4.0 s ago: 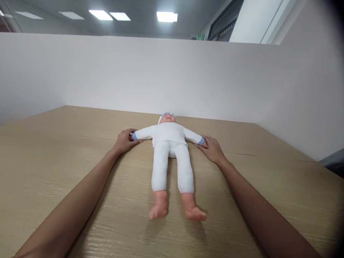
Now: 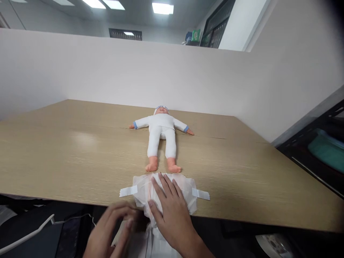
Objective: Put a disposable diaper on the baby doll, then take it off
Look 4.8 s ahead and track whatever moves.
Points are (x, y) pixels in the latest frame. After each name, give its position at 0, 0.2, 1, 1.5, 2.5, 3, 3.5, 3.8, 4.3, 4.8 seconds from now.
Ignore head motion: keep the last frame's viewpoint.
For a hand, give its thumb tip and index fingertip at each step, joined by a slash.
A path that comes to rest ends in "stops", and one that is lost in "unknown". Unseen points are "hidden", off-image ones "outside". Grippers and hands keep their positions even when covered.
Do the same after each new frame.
baby doll in white outfit: (162, 125) (162, 125) (162, 124) (160, 121) (156, 110) (160, 118) (161, 123) stops
white disposable diaper: (161, 204) (160, 205) (162, 201) (159, 189) (158, 159) (158, 146) stops
left hand: (127, 214)/(133, 205) (135, 164)/(138, 156) (159, 162)/(171, 161) (170, 144)/(178, 141) (169, 125)/(174, 119) (172, 139)/(176, 133) (148, 147)/(152, 137) (140, 155)/(148, 146) stops
right hand: (152, 200)/(151, 178) (152, 200)/(150, 178) (152, 200)/(151, 178) (151, 180)/(149, 165) unknown

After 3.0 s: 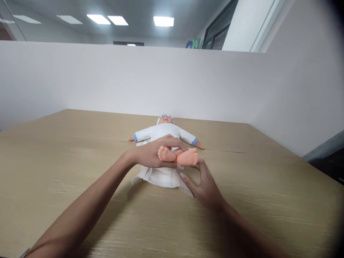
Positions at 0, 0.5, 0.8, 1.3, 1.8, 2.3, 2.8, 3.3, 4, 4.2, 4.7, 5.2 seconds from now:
baby doll in white outfit: (165, 133) (167, 138) (166, 137) (165, 138) (166, 138) (167, 136) (167, 136) (167, 136) (167, 142) (168, 146) (170, 142) (170, 142)
white disposable diaper: (162, 174) (162, 174) (162, 174) (162, 174) (164, 168) (166, 167) (168, 168) (168, 146) (167, 159) (167, 167) (170, 166) (169, 171)
left hand: (184, 167)/(189, 158) (150, 175)/(156, 159) (140, 183)/(150, 169) (139, 185)/(151, 170) (141, 184)/(152, 169) (141, 202)/(154, 168) (152, 179)/(155, 168) (159, 131)/(156, 138) (159, 139)/(155, 151) (161, 144)/(150, 156) (168, 141)/(168, 139) (181, 155)/(185, 154)

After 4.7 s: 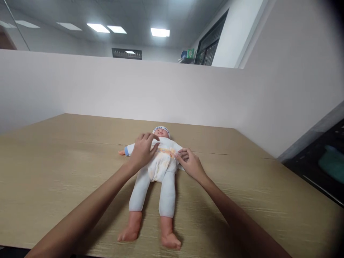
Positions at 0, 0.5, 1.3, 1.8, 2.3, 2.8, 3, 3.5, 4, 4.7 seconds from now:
white disposable diaper: (160, 165) (160, 170) (159, 173) (158, 173) (159, 173) (159, 173) (159, 173) (158, 173) (158, 171) (157, 167)
left hand: (159, 143)/(159, 142) (171, 156)/(174, 155) (178, 165)/(174, 155) (178, 168)/(174, 154) (176, 166)/(173, 153) (178, 165)/(175, 151) (177, 165)/(174, 152) (177, 165)/(175, 150) (177, 162)/(175, 144) (135, 161)/(129, 159)
right hand: (177, 153)/(180, 153) (182, 166)/(184, 166) (183, 167)/(186, 166) (182, 164)/(187, 172) (170, 152)/(176, 159) (174, 153)/(179, 161) (171, 154)/(177, 161) (174, 154)/(173, 155) (182, 164)/(177, 148) (145, 151)/(145, 142)

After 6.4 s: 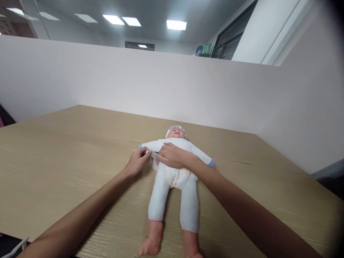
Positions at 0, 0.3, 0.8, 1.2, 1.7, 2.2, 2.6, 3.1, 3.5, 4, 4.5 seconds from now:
left hand: (154, 150)/(149, 157) (161, 150)/(156, 156) (175, 151)/(168, 157) (175, 158)/(172, 154) (172, 153)/(169, 150) (170, 192)/(166, 193) (174, 183)/(165, 186) (175, 183)/(164, 186) (174, 184)/(173, 181) (173, 182)/(166, 180) (171, 183)/(163, 173)

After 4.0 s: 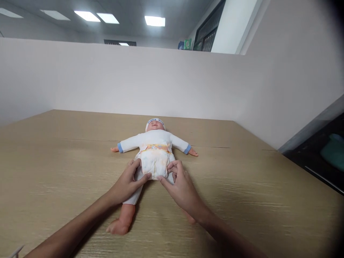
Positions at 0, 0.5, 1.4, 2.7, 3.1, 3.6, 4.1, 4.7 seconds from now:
left hand: (150, 173)/(144, 172) (149, 174)/(141, 166) (148, 172)/(148, 170) (142, 160)/(141, 164) (140, 157)/(135, 155) (147, 145)/(140, 151) (140, 138)/(136, 148) (147, 144)/(143, 150)
right hand: (161, 176)/(168, 170) (164, 176)/(169, 173) (164, 177)/(165, 176) (162, 173)/(164, 176) (168, 167)/(170, 169) (153, 144)/(157, 148) stops

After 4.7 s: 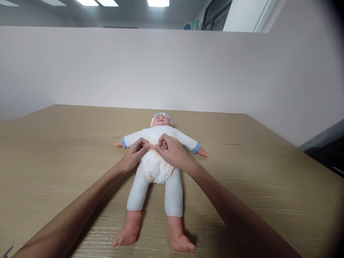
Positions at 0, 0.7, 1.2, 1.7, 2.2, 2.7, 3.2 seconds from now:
baby doll in white outfit: (159, 137) (159, 137) (159, 137) (159, 139) outside outside outside
white disposable diaper: (157, 165) (159, 163) (159, 162) (159, 164) outside outside outside
left hand: (151, 143)/(146, 149) (153, 145)/(144, 147) (134, 137)/(133, 136) (143, 141)/(143, 142) outside/(128, 243) unknown
right hand: (155, 145)/(160, 147) (167, 149)/(179, 154) (183, 133)/(190, 136) (174, 143)/(176, 150) (235, 244)/(217, 229) outside outside

